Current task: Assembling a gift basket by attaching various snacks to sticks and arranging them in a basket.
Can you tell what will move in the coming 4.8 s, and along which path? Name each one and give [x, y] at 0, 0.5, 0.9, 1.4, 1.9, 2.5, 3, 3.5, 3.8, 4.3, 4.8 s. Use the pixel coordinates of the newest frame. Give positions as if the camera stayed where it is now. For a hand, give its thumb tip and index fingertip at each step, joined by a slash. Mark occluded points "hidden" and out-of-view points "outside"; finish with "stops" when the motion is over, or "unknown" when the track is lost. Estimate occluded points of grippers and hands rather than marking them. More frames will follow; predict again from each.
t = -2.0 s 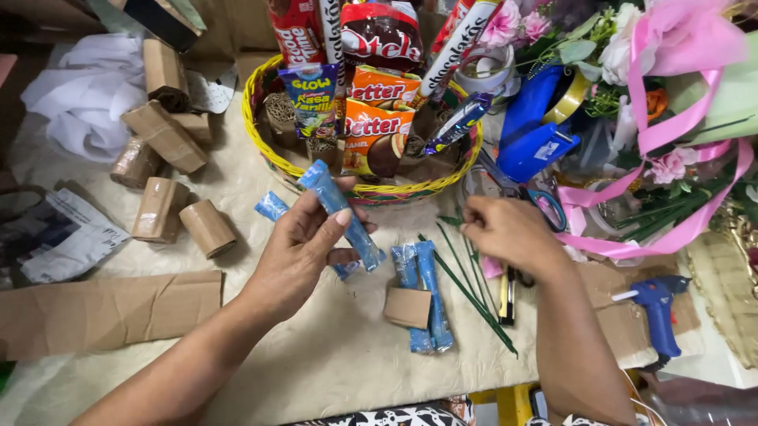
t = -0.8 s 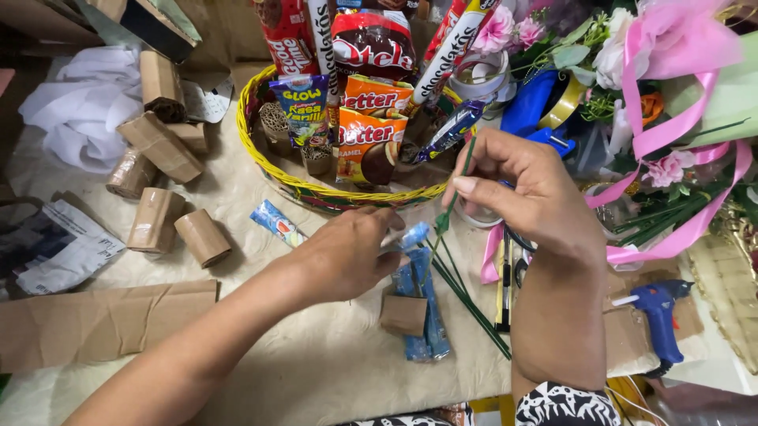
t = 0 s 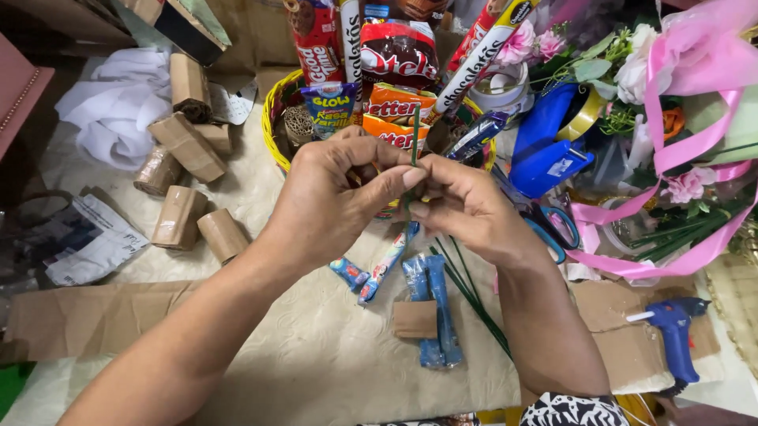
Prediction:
thin green stick: [415, 160] [396, 171] [392, 170] [380, 154] [381, 139] [374, 120] [385, 125] [376, 103] [375, 97] [381, 137] [371, 98]
left hand: [418, 173]/[415, 173] [397, 158]/[365, 173] [386, 154]/[383, 171] [378, 143]/[366, 150] [410, 157]/[404, 163] [408, 152]/[400, 109] [397, 143]/[414, 115] [397, 145]/[408, 166] [404, 155]/[397, 160] [414, 163]/[407, 155] [403, 150]/[409, 177]
right hand: [413, 204]/[408, 196] [417, 188]/[411, 183] [408, 194]/[396, 201] [414, 175]/[420, 181] [412, 183]/[400, 188] [407, 193]/[400, 209] [408, 202]/[400, 218] [408, 204]/[404, 223] [406, 198]/[391, 200] [408, 201]/[404, 211] [405, 199]/[398, 205]

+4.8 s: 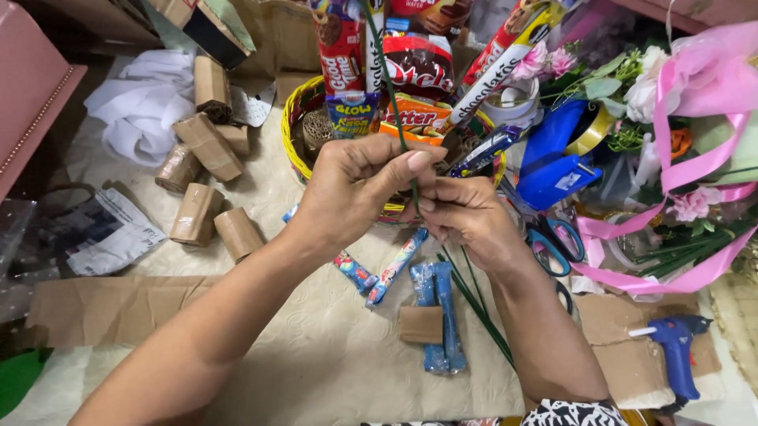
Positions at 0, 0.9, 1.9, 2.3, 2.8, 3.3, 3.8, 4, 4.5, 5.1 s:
thin green stick: [393, 106] [384, 98] [376, 100] [380, 106] [360, 101] [344, 99] [363, 98] [366, 101] [370, 100] [487, 169]
left hand: [424, 157]/[428, 184] [430, 161]/[415, 175] [435, 172]/[427, 174] [424, 165]/[435, 134] [422, 155]/[429, 128] [425, 151]/[409, 178] [416, 144]/[404, 130] [407, 138]/[413, 118] [404, 132]/[390, 111] [476, 241]/[473, 233]
right hand: [419, 205]/[412, 210] [429, 187]/[416, 191] [446, 180]/[445, 211] [442, 187]/[444, 210] [445, 177]/[446, 204] [434, 176]/[442, 203] [435, 181]/[441, 206] [436, 181]/[440, 207] [433, 184]/[438, 208] [493, 200]/[466, 163]

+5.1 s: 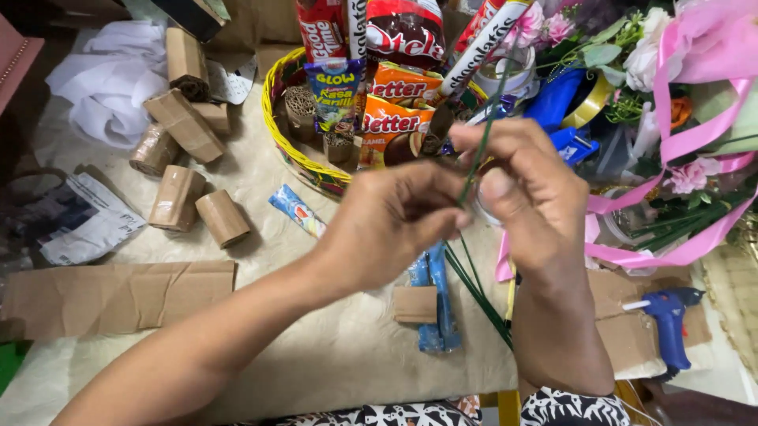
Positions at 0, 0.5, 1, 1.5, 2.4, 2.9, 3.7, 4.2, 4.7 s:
long blue candy packet: [374, 290] [411, 222] [432, 244] [460, 234] [458, 219] [446, 210] stops
thin green stick: [483, 142] [509, 203] [532, 258] stops
left hand: [472, 220]/[469, 212] [392, 247]/[390, 223] [408, 233]/[423, 220] [401, 267]/[410, 218] [439, 252]/[450, 219] [444, 235]/[455, 218] stops
right hand: [490, 176]/[461, 137] [529, 217]/[507, 221] [496, 256]/[484, 222] [493, 244]/[490, 221] [546, 190]/[534, 166] [603, 128]/[587, 140] [599, 118]/[591, 130] [598, 143]/[586, 153] [581, 153]/[574, 165]

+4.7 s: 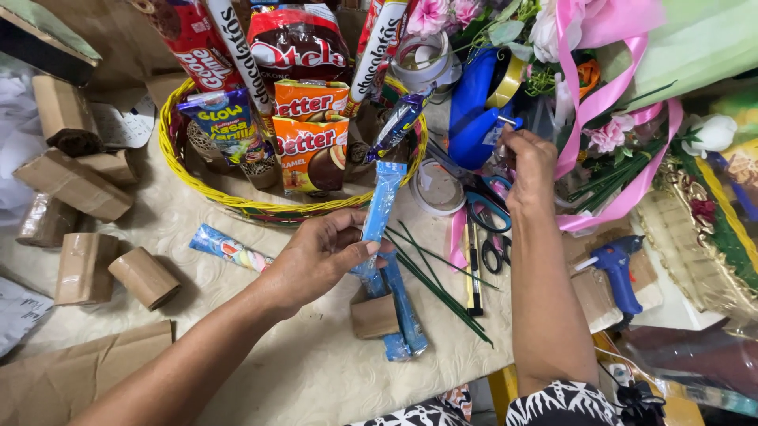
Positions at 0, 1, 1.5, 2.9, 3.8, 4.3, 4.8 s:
long blue candy packet: [378, 219] [375, 216] [371, 207] [365, 196] [358, 202] [349, 207] [344, 208]
piece of clear tape: hidden [495, 137] hidden [378, 194] [364, 210] [357, 212] [351, 214]
left hand: [380, 248]/[390, 225] [374, 244]/[384, 222] [377, 235]/[388, 208] [372, 232]/[370, 180] [366, 208]/[375, 181] [353, 202]/[359, 201] [347, 197]/[350, 200]
right hand: [506, 130]/[503, 142] [497, 137]/[493, 155] [494, 179]/[485, 196] [372, 190]/[374, 224] [357, 215]/[363, 238] [353, 225]/[357, 247] [348, 218]/[365, 247]

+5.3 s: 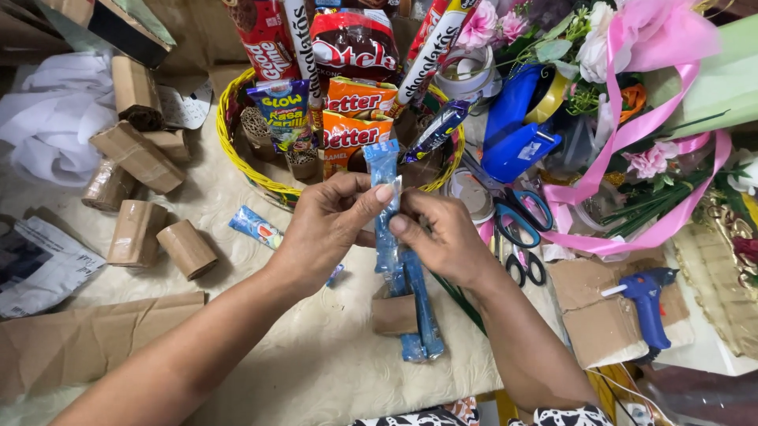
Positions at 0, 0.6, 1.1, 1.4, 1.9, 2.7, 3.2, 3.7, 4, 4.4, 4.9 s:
long blue candy packet: [386, 206] [405, 211] [398, 208] [391, 208] [386, 206] [359, 238] stops
thin green stick: [474, 271] [474, 271] [474, 271] [474, 271] [453, 261] [482, 246] [573, 73] [483, 104] [482, 102] stops
piece of clear tape: [393, 196] [407, 209] hidden hidden hidden [385, 272] [375, 254] hidden hidden hidden hidden
left hand: [395, 187]/[398, 191] [404, 228]/[414, 180] [405, 229]/[405, 191] [402, 226]/[398, 189] [401, 229]/[405, 192] [376, 254]/[368, 232] [366, 251]/[360, 240] [366, 255]/[362, 229] [367, 255]/[363, 227] [367, 255]/[362, 232] [366, 256]/[361, 234]
right hand: [389, 218]/[402, 237] [416, 194]/[408, 241] [409, 198]/[415, 236] [510, 180]/[486, 197] [456, 273]/[463, 262] [479, 228]/[481, 225] [518, 95]/[520, 100] [456, 129]/[455, 129] stops

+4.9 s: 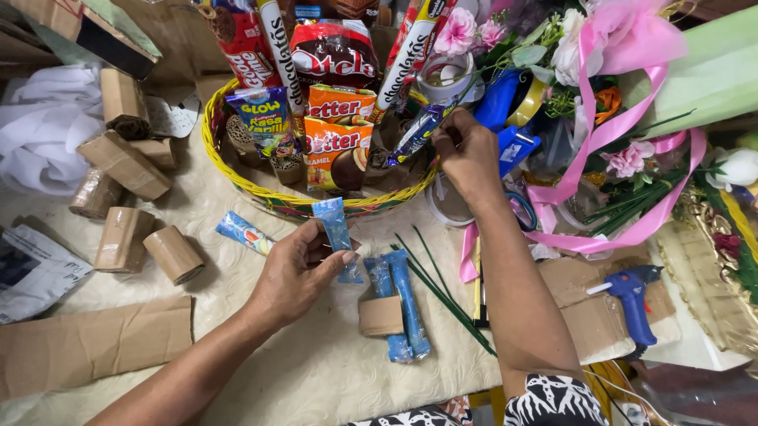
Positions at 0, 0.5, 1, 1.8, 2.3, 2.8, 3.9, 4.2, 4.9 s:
long blue candy packet: [339, 239] [335, 231] [323, 223] [328, 222] [315, 217] [313, 214] [324, 204] [343, 214] [386, 254]
thin green stick: [456, 104] [521, 159] [346, 246] [353, 251] [348, 251] [347, 249] [354, 252] [386, 255] [447, 259]
left hand: [351, 256]/[346, 235] [348, 246]/[344, 225] [338, 234]/[338, 213] [344, 240]/[339, 209] [332, 235]/[322, 207] [330, 229]/[325, 214] [352, 263]/[330, 214] [361, 276]/[348, 223] [377, 308]/[377, 267]
right hand: [438, 135]/[436, 137] [504, 162]/[500, 173] [365, 279]/[367, 283] [368, 273]/[372, 278] [360, 272]/[360, 271] [358, 269]/[359, 270] [358, 273]/[361, 273] [397, 291]/[403, 299] [615, 290]/[610, 278]

